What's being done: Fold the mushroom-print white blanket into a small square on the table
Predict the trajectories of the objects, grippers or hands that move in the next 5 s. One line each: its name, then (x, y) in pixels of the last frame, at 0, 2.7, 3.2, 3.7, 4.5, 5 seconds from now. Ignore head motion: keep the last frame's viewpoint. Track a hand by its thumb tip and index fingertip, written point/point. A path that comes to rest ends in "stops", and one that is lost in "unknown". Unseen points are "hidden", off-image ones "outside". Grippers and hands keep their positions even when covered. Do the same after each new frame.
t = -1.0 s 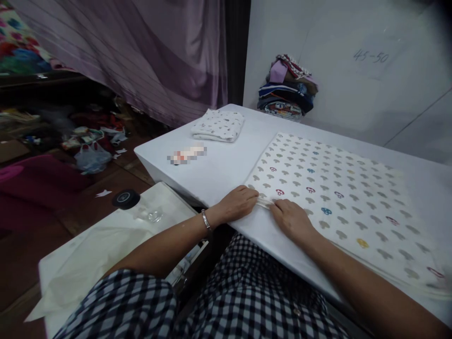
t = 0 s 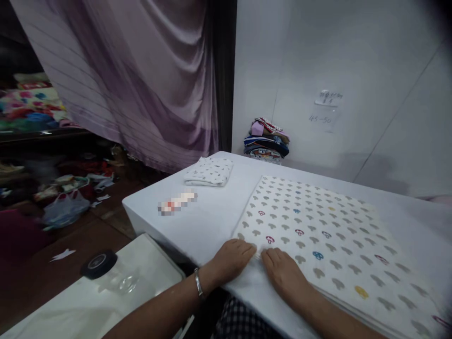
mushroom-print white blanket: (321, 226) (304, 215) (304, 215) (308, 219) (308, 225) (307, 223)
right hand: (269, 263)/(262, 263) (363, 201)/(366, 200) (367, 199)/(366, 195) (360, 197)/(361, 191) (345, 204)/(347, 199) (345, 202)/(347, 197)

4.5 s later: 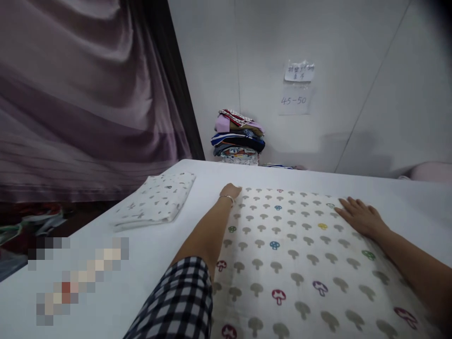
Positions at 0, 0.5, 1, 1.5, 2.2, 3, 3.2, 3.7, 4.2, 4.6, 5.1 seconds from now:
mushroom-print white blanket: (298, 252) (297, 252) (297, 252) (294, 249) (298, 252) (291, 250) (292, 251) (292, 250) (294, 252) (293, 251) (283, 242)
left hand: (241, 185)/(235, 188) (240, 188)/(235, 185) (245, 213)/(241, 200) (270, 235)/(267, 221) (405, 245)/(381, 235) (381, 236)/(378, 240) (383, 237)/(380, 241) (383, 236)/(382, 239) (383, 234)/(378, 238) (378, 218)/(372, 224) (331, 206)/(325, 201)
right hand: (340, 211)/(340, 202) (339, 209)/(340, 200) (359, 237)/(358, 223) (443, 286)/(426, 276) (423, 285)/(409, 282) (387, 232)/(383, 231) (388, 232)/(381, 229) (387, 224)/(381, 224) (384, 219)/(381, 226) (375, 215)/(374, 219) (363, 197)/(363, 198)

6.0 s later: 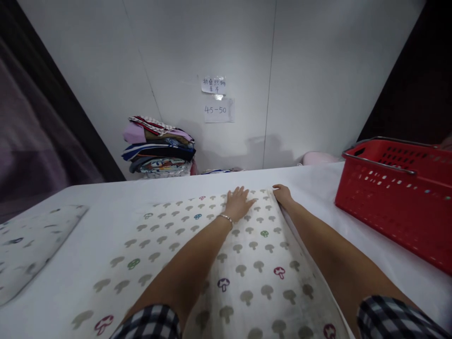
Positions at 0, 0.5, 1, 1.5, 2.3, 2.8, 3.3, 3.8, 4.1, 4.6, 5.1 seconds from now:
left hand: (252, 199)/(247, 191) (271, 204)/(264, 193) (280, 211)/(275, 198) (274, 208)/(274, 199) (278, 222)/(277, 211) (279, 224)/(279, 213) (288, 232)/(282, 217) (295, 251)/(291, 232) (307, 278)/(304, 254) (324, 306)/(318, 271) (340, 334)/(328, 296)
right hand: (275, 193)/(272, 187) (275, 194)/(272, 189) (271, 193)/(272, 188) (276, 206)/(275, 195) (280, 216)/(280, 210) (283, 216)/(282, 209) (287, 222)/(283, 212) (302, 251)/(295, 236) (303, 254)/(300, 240) (310, 265)/(304, 247) (315, 268)/(306, 250)

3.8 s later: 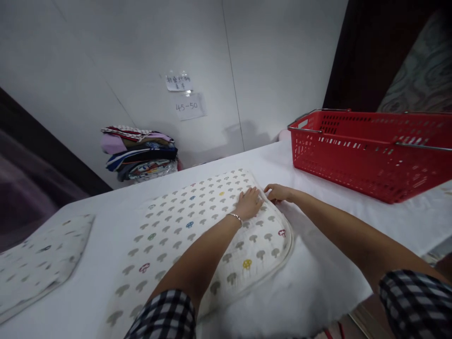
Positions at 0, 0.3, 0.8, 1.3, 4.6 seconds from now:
mushroom-print white blanket: (210, 222) (210, 222) (210, 221) (211, 221) (198, 246)
left hand: (262, 201)/(260, 191) (269, 212)/(269, 201) (277, 222)/(276, 208) (285, 231)/(282, 218) outside/(97, 326)
right hand: (268, 201)/(264, 193) (269, 202)/(267, 195) (273, 206)/(270, 198) (276, 207)/(271, 199) (247, 248)/(237, 234)

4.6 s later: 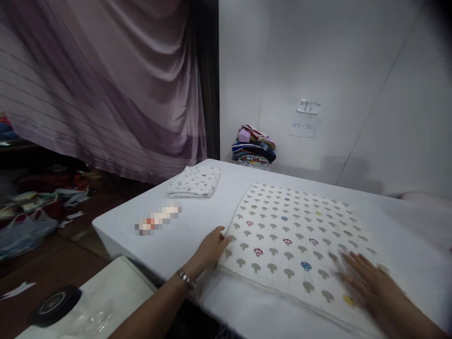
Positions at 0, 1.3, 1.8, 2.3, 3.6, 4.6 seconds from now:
mushroom-print white blanket: (302, 234) (288, 222) (289, 221) (290, 221) (290, 228) (296, 223)
left hand: (229, 236)/(224, 228) (240, 214)/(240, 217) (240, 208)/(240, 217) (238, 213)/(239, 218) (237, 213)/(237, 217) (238, 210)/(234, 216)
right hand: (343, 277)/(331, 256) (249, 187)/(252, 186) (252, 187)/(254, 187) (249, 183)/(252, 183) (251, 194)/(256, 190) (286, 192)/(291, 188)

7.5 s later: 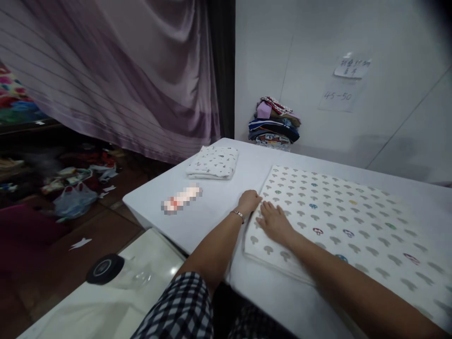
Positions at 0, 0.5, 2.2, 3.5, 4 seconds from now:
mushroom-print white blanket: (335, 220) (339, 220) (348, 228) (344, 228) (350, 224)
left hand: (261, 199)/(258, 201) (262, 199)/(258, 202) (251, 238)/(245, 240) (255, 233)/(244, 227) (343, 287)/(338, 285)
right hand: (261, 214)/(262, 201) (245, 256)/(247, 233) outside outside outside/(436, 336)

